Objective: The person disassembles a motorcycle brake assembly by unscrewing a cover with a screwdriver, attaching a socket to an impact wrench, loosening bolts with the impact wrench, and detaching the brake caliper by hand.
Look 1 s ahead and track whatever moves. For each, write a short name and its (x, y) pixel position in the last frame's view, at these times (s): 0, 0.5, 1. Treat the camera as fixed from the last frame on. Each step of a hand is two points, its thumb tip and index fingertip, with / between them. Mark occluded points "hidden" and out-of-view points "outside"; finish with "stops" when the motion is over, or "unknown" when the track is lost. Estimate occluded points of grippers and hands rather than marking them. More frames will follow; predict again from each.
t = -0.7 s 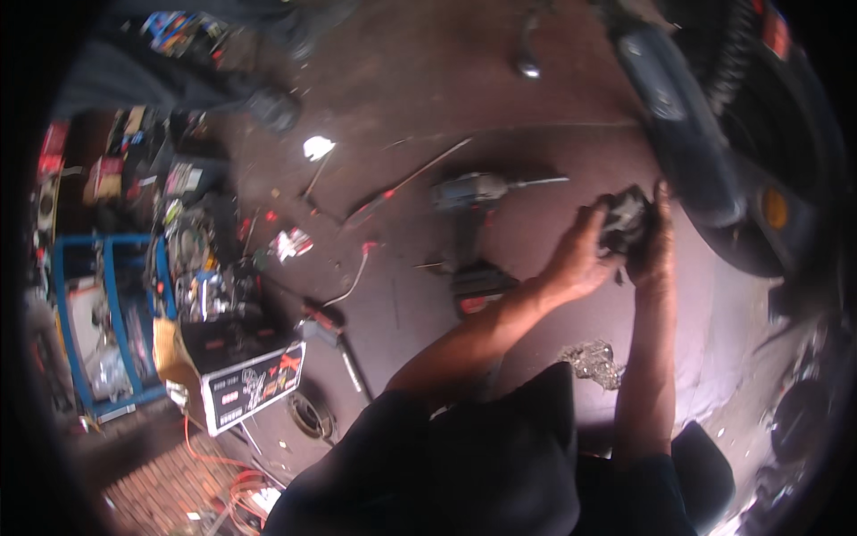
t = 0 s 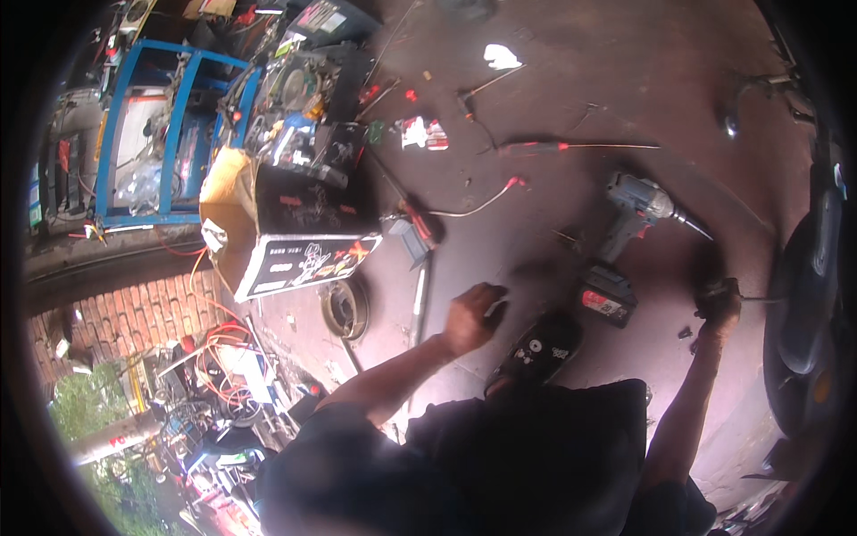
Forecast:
dark metal brake caliper assembly: (716, 297) (715, 307) (699, 275)
left hand: (505, 302)/(508, 291) (428, 337)/(416, 321) (587, 247)/(592, 229)
right hand: (735, 280)/(717, 286) (730, 292)/(722, 291) (696, 266)/(709, 263)

